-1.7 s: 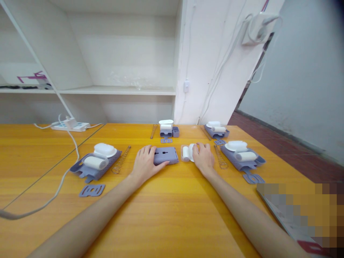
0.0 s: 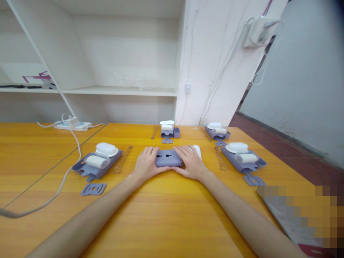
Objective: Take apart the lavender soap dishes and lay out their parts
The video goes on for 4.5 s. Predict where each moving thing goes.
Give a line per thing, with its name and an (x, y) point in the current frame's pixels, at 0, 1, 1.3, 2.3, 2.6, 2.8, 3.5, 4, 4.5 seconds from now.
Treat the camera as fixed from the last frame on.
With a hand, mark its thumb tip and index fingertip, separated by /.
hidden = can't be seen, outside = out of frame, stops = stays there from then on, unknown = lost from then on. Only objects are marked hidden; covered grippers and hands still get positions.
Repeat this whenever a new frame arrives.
lavender perforated soap dish body: (166, 158) (165, 157) (163, 155) (159, 149) (160, 150) (157, 148) stops
lavender end cap: (178, 159) (179, 158) (179, 157) (168, 165) (174, 161) (171, 157) stops
left hand: (169, 167)/(160, 150) (166, 163)/(159, 147) (161, 152)/(154, 144) (164, 153)/(168, 150) (160, 149)/(161, 146) (157, 147)/(156, 144) (158, 148)/(157, 145) (155, 146)/(154, 143) (154, 146)/(153, 144)
right hand: (174, 168)/(173, 149) (175, 168)/(173, 148) (175, 166)/(174, 147) (169, 164)/(171, 150) (173, 160)/(173, 150) (171, 160)/(174, 147) (172, 161)/(174, 147) (172, 163)/(173, 148) (172, 164)/(171, 148)

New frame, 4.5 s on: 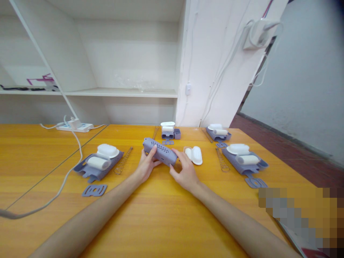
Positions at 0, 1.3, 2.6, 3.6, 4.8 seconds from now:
lavender perforated soap dish body: (157, 150) (158, 152) (158, 154) (158, 154) (145, 149)
lavender end cap: (173, 159) (168, 167) (174, 162) (173, 166) (178, 159)
left hand: (155, 147)/(154, 146) (157, 148)/(153, 147) (156, 149)/(151, 148) (157, 149)/(152, 147) (141, 144)/(138, 146)
right hand: (173, 166)/(172, 150) (168, 169)/(168, 156) (175, 166)/(175, 158) (172, 166)/(175, 164) (175, 162)/(179, 155)

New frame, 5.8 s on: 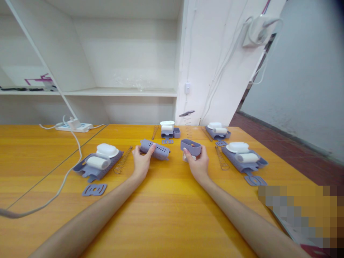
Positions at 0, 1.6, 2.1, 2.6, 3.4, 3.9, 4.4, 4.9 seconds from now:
lavender perforated soap dish body: (155, 150) hidden (166, 157) stops
lavender end cap: (191, 148) (186, 152) (185, 153) (184, 154) (182, 153) (182, 153) (182, 154) (180, 153)
metal coil spring: (189, 129) (179, 136) (177, 137) (172, 139) (171, 139) (171, 139) (169, 141) (161, 144)
flat lavender slotted plate: (187, 113) (169, 121) (167, 123) (162, 125) (161, 125) (162, 125) (158, 129) (147, 143)
right hand: (185, 150)/(192, 146) (183, 154)/(187, 151) (183, 154)/(186, 151) (180, 155)/(185, 151) (179, 157)/(184, 150) stops

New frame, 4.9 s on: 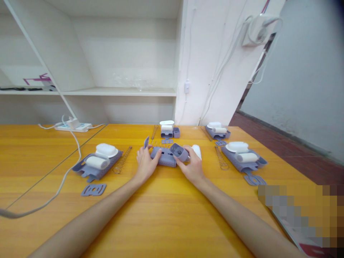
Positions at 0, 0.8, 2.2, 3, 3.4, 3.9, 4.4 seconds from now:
lavender end cap: (179, 153) (175, 162) (182, 152) (182, 153) (183, 156) (183, 157) hidden
metal coil spring: (160, 144) (160, 177) (168, 150) (170, 154) (169, 152) (163, 144) (174, 146)
flat lavender slotted plate: (146, 143) (151, 190) (182, 139) (184, 153) (184, 153) stops
left hand: (160, 151)/(153, 147) (169, 166)/(172, 160) (160, 154)/(161, 152) (163, 159)/(163, 155) (161, 156)/(160, 159) (154, 150)/(154, 151) (163, 159)/(162, 157)
right hand: (177, 157)/(181, 149) (173, 165)/(172, 153) (177, 154)/(190, 139) (181, 155)/(181, 145) (179, 157)/(184, 142) (181, 155)/(184, 142) (177, 158)/(174, 148)

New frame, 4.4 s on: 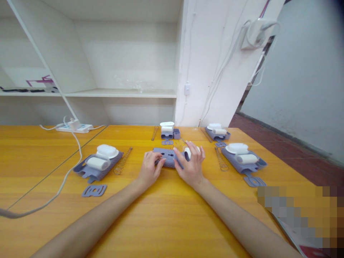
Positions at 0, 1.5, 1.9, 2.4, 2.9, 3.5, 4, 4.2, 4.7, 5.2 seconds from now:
lavender perforated soap dish body: (166, 157) (166, 157) (166, 157) (166, 155) (161, 153) (162, 156) (159, 154) (158, 154) (155, 153) (151, 147)
lavender end cap: hidden hidden hidden hidden (174, 157) (176, 162) (176, 160) (177, 164) stops
metal coil spring: (174, 147) hidden hidden (177, 173) (175, 179) (180, 173) (171, 178) (177, 167) (178, 160) (178, 160)
flat lavender slotted plate: (187, 156) hidden hidden hidden (206, 172) stops
left hand: (163, 160)/(162, 158) (169, 168)/(169, 165) (166, 162)/(167, 159) (167, 163)/(168, 162) (169, 164)/(170, 160) (172, 167)/(166, 160) (166, 166)/(166, 158) (162, 166)/(165, 159) (167, 161)/(161, 160) (157, 148)/(149, 152)
right hand: (177, 159)/(174, 149) (180, 159)/(176, 148) (180, 159)/(176, 148) (178, 160)/(173, 152) (174, 164)/(170, 155) (175, 162)/(172, 154) (173, 164)/(169, 157) (176, 161)/(173, 155) stops

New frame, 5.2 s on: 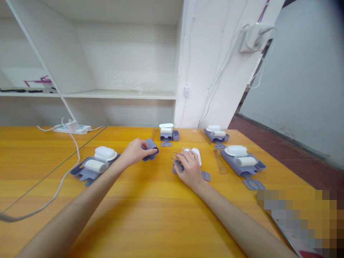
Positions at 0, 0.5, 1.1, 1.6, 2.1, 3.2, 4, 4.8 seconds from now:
lavender perforated soap dish body: (150, 149) (132, 136) (129, 135) stops
lavender end cap: (177, 168) (178, 167) (178, 167) (178, 167) (187, 170) stops
metal coil spring: (177, 162) (178, 162) (178, 162) (188, 160) (197, 150) (203, 147) (202, 147) (196, 147)
white roller in clear tray: (187, 150) (187, 150) (187, 150) (187, 150) (187, 150) (186, 150) (182, 148) (173, 151)
left hand: (157, 150)/(148, 154) (138, 137)/(132, 137) (126, 142)/(126, 136) (146, 138)/(144, 133) (179, 169)/(184, 165) (183, 153)/(184, 153) (186, 155)/(179, 155) (171, 155)/(174, 151)
right hand: (177, 161)/(175, 157) (178, 162)/(175, 157) (178, 162)/(176, 156) (182, 159)/(182, 155) (200, 148)/(197, 151) (206, 146)/(203, 149) (203, 145)/(201, 149) (199, 144)/(197, 148)

